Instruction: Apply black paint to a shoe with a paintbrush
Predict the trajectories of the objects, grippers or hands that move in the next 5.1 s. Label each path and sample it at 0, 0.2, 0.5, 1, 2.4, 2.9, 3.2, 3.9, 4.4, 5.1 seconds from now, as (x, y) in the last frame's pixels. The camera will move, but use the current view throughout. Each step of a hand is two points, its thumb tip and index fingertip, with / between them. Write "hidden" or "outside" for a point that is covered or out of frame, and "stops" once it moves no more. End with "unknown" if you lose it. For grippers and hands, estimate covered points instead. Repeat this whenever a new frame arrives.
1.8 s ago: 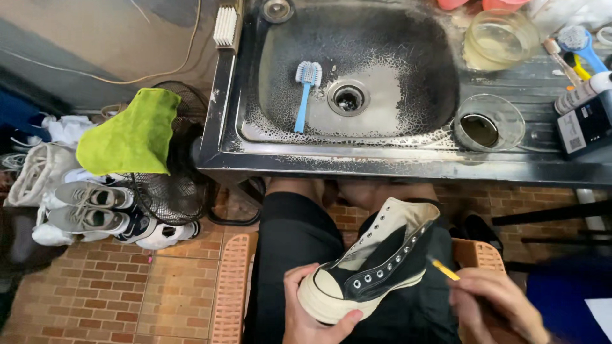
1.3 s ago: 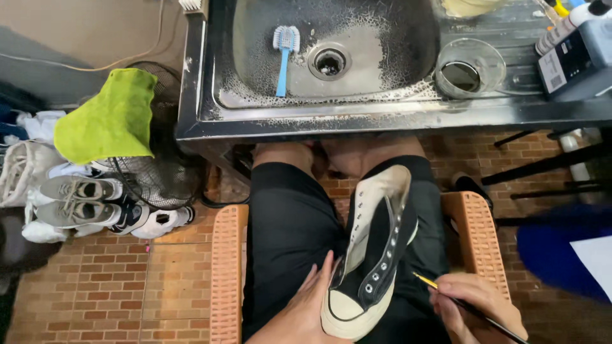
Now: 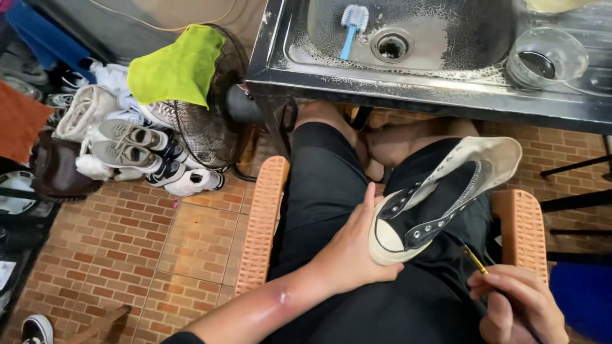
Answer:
black paintbrush with gold ferrule: (507, 300) (490, 286) (476, 292) (473, 296) (482, 287) (476, 290) (490, 286) (494, 285) (506, 280) (510, 276)
right hand: (499, 287)/(490, 272) (475, 279)/(477, 266) (451, 269)/(454, 262) (444, 273)/(444, 264) (453, 260)/(453, 255) (447, 262)/(446, 257) (460, 256)/(461, 250) (462, 253)/(463, 248) (476, 242)/(476, 238) (480, 239)/(480, 236)

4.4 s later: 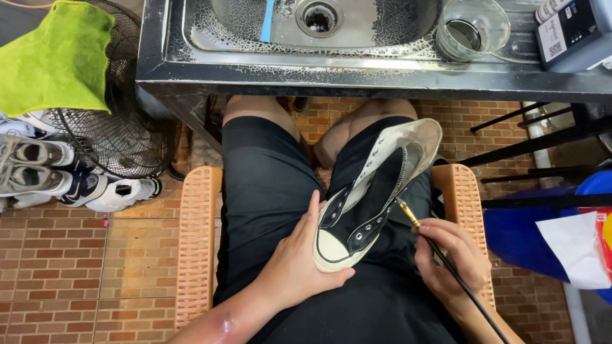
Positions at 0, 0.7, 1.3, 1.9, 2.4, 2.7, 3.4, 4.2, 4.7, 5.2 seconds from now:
black high-top canvas sneaker: (375, 197) (376, 197) (376, 197) (375, 198) (376, 198) (376, 199) (376, 199) (366, 200) (326, 201) (307, 193)
black paintbrush with gold ferrule: (451, 269) (455, 265) (455, 271) (435, 290) (423, 297) (429, 294) (429, 299) (563, 246) outside outside
left hand: (351, 275)/(314, 190) (352, 276)/(315, 190) (352, 275)/(315, 189) (351, 276)/(314, 191) (352, 276)/(315, 190) (352, 278)/(315, 190) (353, 276)/(316, 190) (330, 265)/(298, 175) (257, 202)/(258, 170) (220, 159)/(242, 133)
right hand: (421, 232)/(421, 230) (424, 229)/(424, 227) (422, 232)/(422, 231) (401, 261)/(399, 254) (388, 271)/(384, 262) (388, 271)/(386, 262) (387, 272)/(385, 269) (550, 217)/(534, 217) (523, 7)/(518, 10) (494, 15)/(488, 19)

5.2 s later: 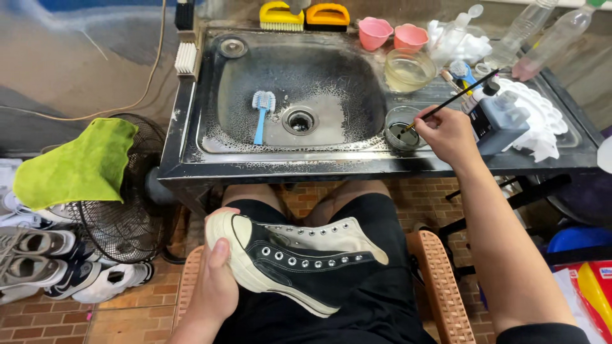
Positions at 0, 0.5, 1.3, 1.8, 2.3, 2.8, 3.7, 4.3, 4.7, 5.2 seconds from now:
black high-top canvas sneaker: (292, 263) (330, 279) (320, 285) stops
black paintbrush with gold ferrule: (449, 100) (450, 101) (427, 281) (411, 281) (408, 280) (406, 293) (408, 296) (412, 300) (408, 305) (407, 293)
left hand: (221, 238)/(238, 216) (274, 244)/(284, 236) (276, 259)/(285, 236) (278, 262)/(285, 235) stops
right hand: (419, 122)/(417, 124) (418, 119)/(416, 120) (350, 282)/(346, 273) (338, 284)/(334, 280) (336, 275)/(335, 271) (334, 289)/(330, 284) (337, 292)/(334, 290) (340, 290)/(337, 288) (336, 293)/(330, 287) (336, 283)/(331, 278)

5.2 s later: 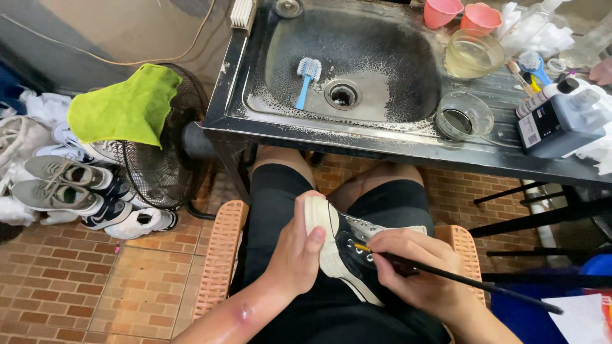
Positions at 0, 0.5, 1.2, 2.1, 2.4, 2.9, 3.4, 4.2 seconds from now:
black high-top canvas sneaker: (356, 256) (356, 257) (356, 257) (362, 255) (361, 254) (342, 276) (362, 276) (361, 277)
black paintbrush with gold ferrule: (449, 275) (448, 275) (455, 271) (519, 88) (508, 89) (536, 157) (486, 330) (427, 342)
left hand: (321, 226)/(325, 203) (319, 226)/(324, 203) (319, 225)/(324, 205) (313, 214)/(318, 199) (313, 213)/(318, 199) (295, 301)/(289, 252) outside/(318, 276) outside/(321, 280)
right hand: (374, 253)/(371, 248) (373, 252)/(373, 247) (375, 261)/(374, 262) (481, 109)/(477, 106) (477, 110)/(473, 110) (510, 151)/(507, 147) (443, 312)/(437, 303) (388, 325)/(389, 316)

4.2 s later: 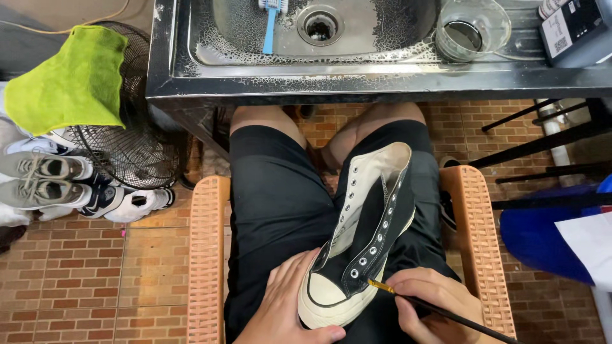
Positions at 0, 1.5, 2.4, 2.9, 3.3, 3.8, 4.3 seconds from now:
black paintbrush with gold ferrule: (440, 311) (428, 317) (464, 307) (495, 278) (552, 254) outside outside
left hand: (342, 331)/(319, 248) (339, 329)/(317, 248) (340, 330)/(317, 249) (337, 325)/(317, 248) (313, 306)/(312, 243) (300, 278)/(326, 234) (296, 276)/(315, 230)
right hand: (394, 295)/(395, 285) (387, 296)/(391, 287) (405, 281)/(403, 269) (421, 249)/(419, 241) (477, 219)/(474, 209) (516, 7)/(509, 4) (493, 11)/(485, 12)

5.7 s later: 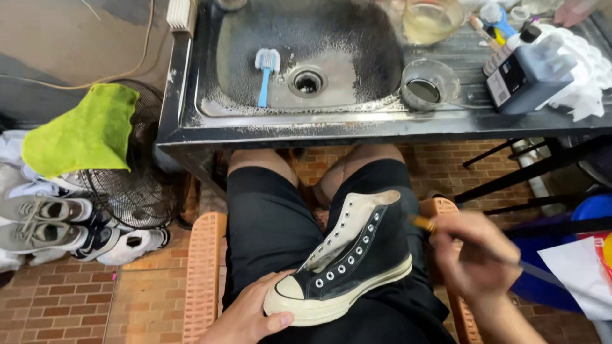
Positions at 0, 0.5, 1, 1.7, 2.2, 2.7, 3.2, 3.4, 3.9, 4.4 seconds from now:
black paintbrush with gold ferrule: (507, 260) (444, 311) (446, 303) (449, 301) (460, 276) (465, 255) (463, 260) (465, 264) (465, 259) (465, 255)
right hand: (439, 231)/(437, 223) (381, 286)/(379, 280) (384, 273)/(385, 267) (384, 271)/(386, 266) (397, 251)/(395, 246) (411, 223)/(410, 217) (409, 226)/(406, 220) (410, 226)/(408, 222) (411, 224)/(408, 220) (414, 220)/(411, 218)

